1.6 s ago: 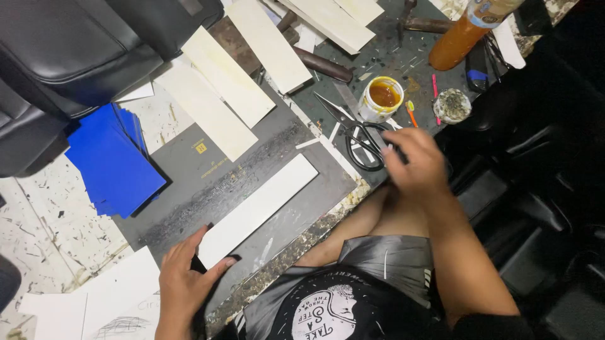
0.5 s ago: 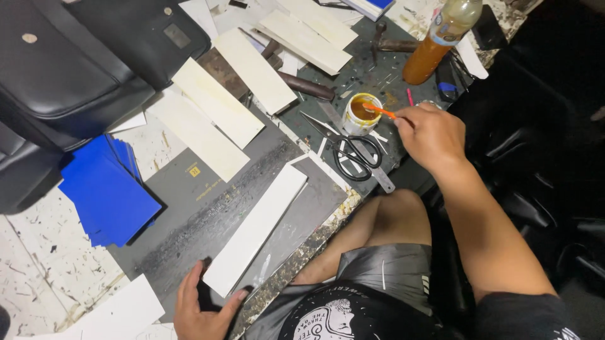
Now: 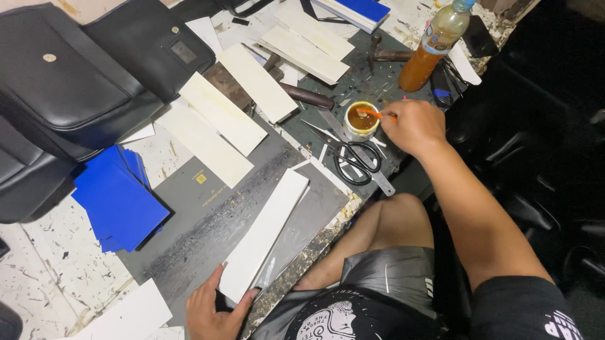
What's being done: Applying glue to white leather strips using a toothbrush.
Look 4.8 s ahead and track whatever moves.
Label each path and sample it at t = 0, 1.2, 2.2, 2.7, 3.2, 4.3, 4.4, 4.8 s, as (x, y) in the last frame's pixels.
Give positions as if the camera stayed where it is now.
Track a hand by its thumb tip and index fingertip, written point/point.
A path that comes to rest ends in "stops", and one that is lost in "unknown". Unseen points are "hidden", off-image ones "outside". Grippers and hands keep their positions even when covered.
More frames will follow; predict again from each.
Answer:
orange toothbrush: (376, 114) (403, 133) (328, 184) (320, 179) (316, 167) (295, 198) (309, 177) (302, 185)
left hand: (258, 294)/(221, 269) (246, 296)/(218, 279) (251, 297)/(225, 278) (255, 298)/(228, 279) (254, 299)/(226, 280) stops
right hand: (389, 120)/(390, 117) (417, 142)/(418, 137) (337, 196)/(338, 190) (330, 188)/(330, 182) (327, 177)/(326, 172) (306, 207)/(305, 201) (320, 185)/(320, 180) (311, 192)/(310, 187)

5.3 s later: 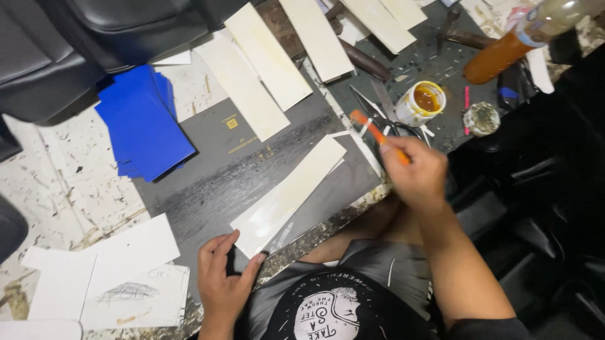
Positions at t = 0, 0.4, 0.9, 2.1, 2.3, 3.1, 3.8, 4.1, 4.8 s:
orange toothbrush: (377, 133) (438, 103) (433, 131) (275, 252) (273, 241) (258, 236) (273, 248) (293, 215) (313, 171)
left hand: (262, 258)/(236, 234) (264, 260)/(239, 235) (253, 257)/(233, 236) (227, 260)/(235, 235) (228, 261)/(229, 234) (226, 264)/(217, 235) (222, 264)/(216, 233) (257, 260)/(228, 233) (253, 253)/(224, 236)
right hand: (388, 150)/(390, 141) (453, 111)/(454, 111) (452, 147)/(456, 142) (294, 256)/(290, 249) (289, 255)/(288, 253) (275, 246)/(272, 244) (294, 260)/(287, 253) (306, 224)/(310, 219) (326, 180)/(325, 177)

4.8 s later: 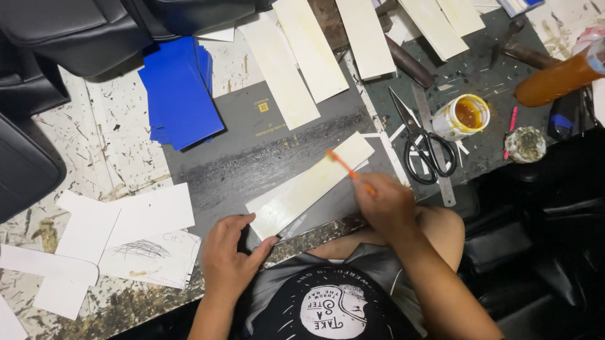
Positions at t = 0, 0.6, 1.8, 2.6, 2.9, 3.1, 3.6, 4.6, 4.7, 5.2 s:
orange toothbrush: (349, 170) (382, 157) (352, 200) (297, 265) (295, 264) (293, 263) (292, 264) (291, 253) (292, 252) (303, 246)
white leather strip: (312, 187) (309, 186) (307, 186) (305, 186) (305, 185) (306, 185) (307, 185) (265, 157) (232, 146) outside
left hand: (275, 239)/(251, 217) (271, 239)/(247, 220) (264, 245)/(240, 224) (261, 244)/(239, 225) (261, 243)/(240, 223) (261, 245)/(240, 223) (262, 245)/(242, 225) (202, 197)/(177, 172) (163, 200)/(132, 177) outside
right hand: (360, 182)/(359, 178) (389, 173)/(392, 166) (338, 212)/(352, 211) (299, 246)/(318, 245) (298, 245)/(317, 244) (298, 244)/(316, 243) (297, 245)/(314, 244) (295, 238)/(314, 240) (296, 235)/(313, 242) (299, 229)/(320, 239)

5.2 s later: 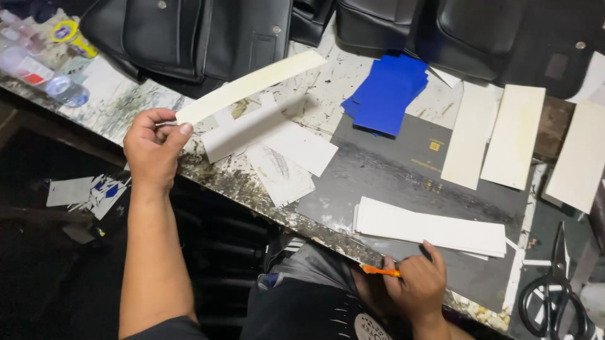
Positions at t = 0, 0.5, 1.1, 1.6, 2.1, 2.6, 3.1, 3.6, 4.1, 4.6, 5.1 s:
orange toothbrush: (383, 272) (391, 279) (396, 281) (383, 282) (376, 279) (503, 266) (510, 263) (512, 257) (498, 233) (485, 233) (479, 229)
white leather strip: (251, 84) (86, 86) (106, 129) (128, 145) stops
stack of white leather strips: (430, 229) (430, 229) (430, 229) (430, 229) (435, 234) (432, 232) (433, 236) (431, 238) (430, 241) (431, 242) (423, 236)
left hand: (185, 130)/(172, 114) (89, 155)/(77, 159) (117, 167)/(112, 174) (135, 169)/(123, 171) (355, 255)/(358, 215) (361, 249)/(363, 212) (361, 246)/(364, 213) (361, 244)/(364, 211) (360, 245)/(364, 214) (359, 247)/(362, 216) (350, 243)/(353, 210)
right hand: (391, 257)/(401, 280) (395, 265)/(401, 284) (400, 268)/(403, 289) (394, 264)/(399, 283) (391, 265)/(400, 283) (492, 269)/(511, 249) (490, 272)/(514, 248) (490, 272)/(504, 249) (490, 275)/(495, 236) (488, 279)/(495, 223) (469, 266)/(480, 233)

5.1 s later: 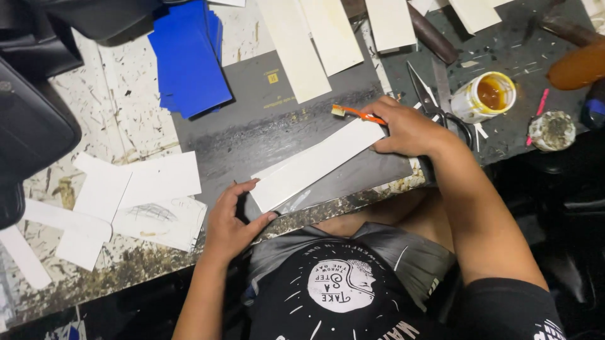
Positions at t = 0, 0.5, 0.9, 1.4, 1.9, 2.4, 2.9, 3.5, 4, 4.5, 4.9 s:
orange toothbrush: (359, 114) (363, 112) (362, 111) (365, 112) (410, 108) (544, 95) (557, 93) (561, 83) (441, 154) (349, 177) (346, 169)
stack of white leather strips: (319, 162) (318, 161) (319, 158) (322, 160) (327, 157) (326, 157) (327, 155) stops
left hand: (274, 217)/(251, 189) (275, 205)/(254, 180) (274, 204)/(253, 172) (268, 199)/(258, 183) (274, 197)/(266, 187) (275, 197)/(266, 188) (276, 196)/(268, 187) (275, 194)/(266, 185) (279, 197)/(271, 187) stops
right hand: (373, 151)/(363, 116) (374, 150)/(367, 114) (375, 150)/(367, 114) (377, 150)/(369, 115) (403, 145)/(414, 93) (564, 111)/(565, 109) (582, 110)/(582, 107) (587, 97)/(583, 99) (448, 171)/(449, 161) (361, 194)/(357, 188) (360, 188)/(354, 180)

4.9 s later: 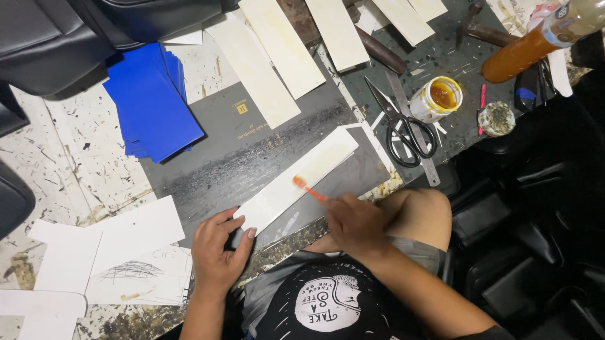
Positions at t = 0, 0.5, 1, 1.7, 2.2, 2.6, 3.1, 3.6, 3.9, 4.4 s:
orange toothbrush: (313, 193) (321, 172) (360, 158) (286, 206) (303, 184) (323, 182) (278, 225) (474, 104) (456, 102) (398, 158)
left hand: (252, 232)/(242, 222) (253, 234)/(241, 224) (253, 234)/(240, 223) (252, 238)/(236, 221) (255, 237)/(240, 228) (250, 237)/(241, 227) (244, 238)/(234, 230) (252, 238)/(239, 238) (256, 239)/(240, 234) (253, 233)/(236, 231)
right hand: (330, 209)/(323, 202) (334, 184)/(335, 188) (366, 170)/(367, 163) (301, 222)/(296, 210) (319, 197)/(316, 191) (332, 197)/(337, 201) (293, 239)/(294, 239) (485, 115)/(486, 112) (474, 112)/(474, 111) (410, 174)/(410, 164)

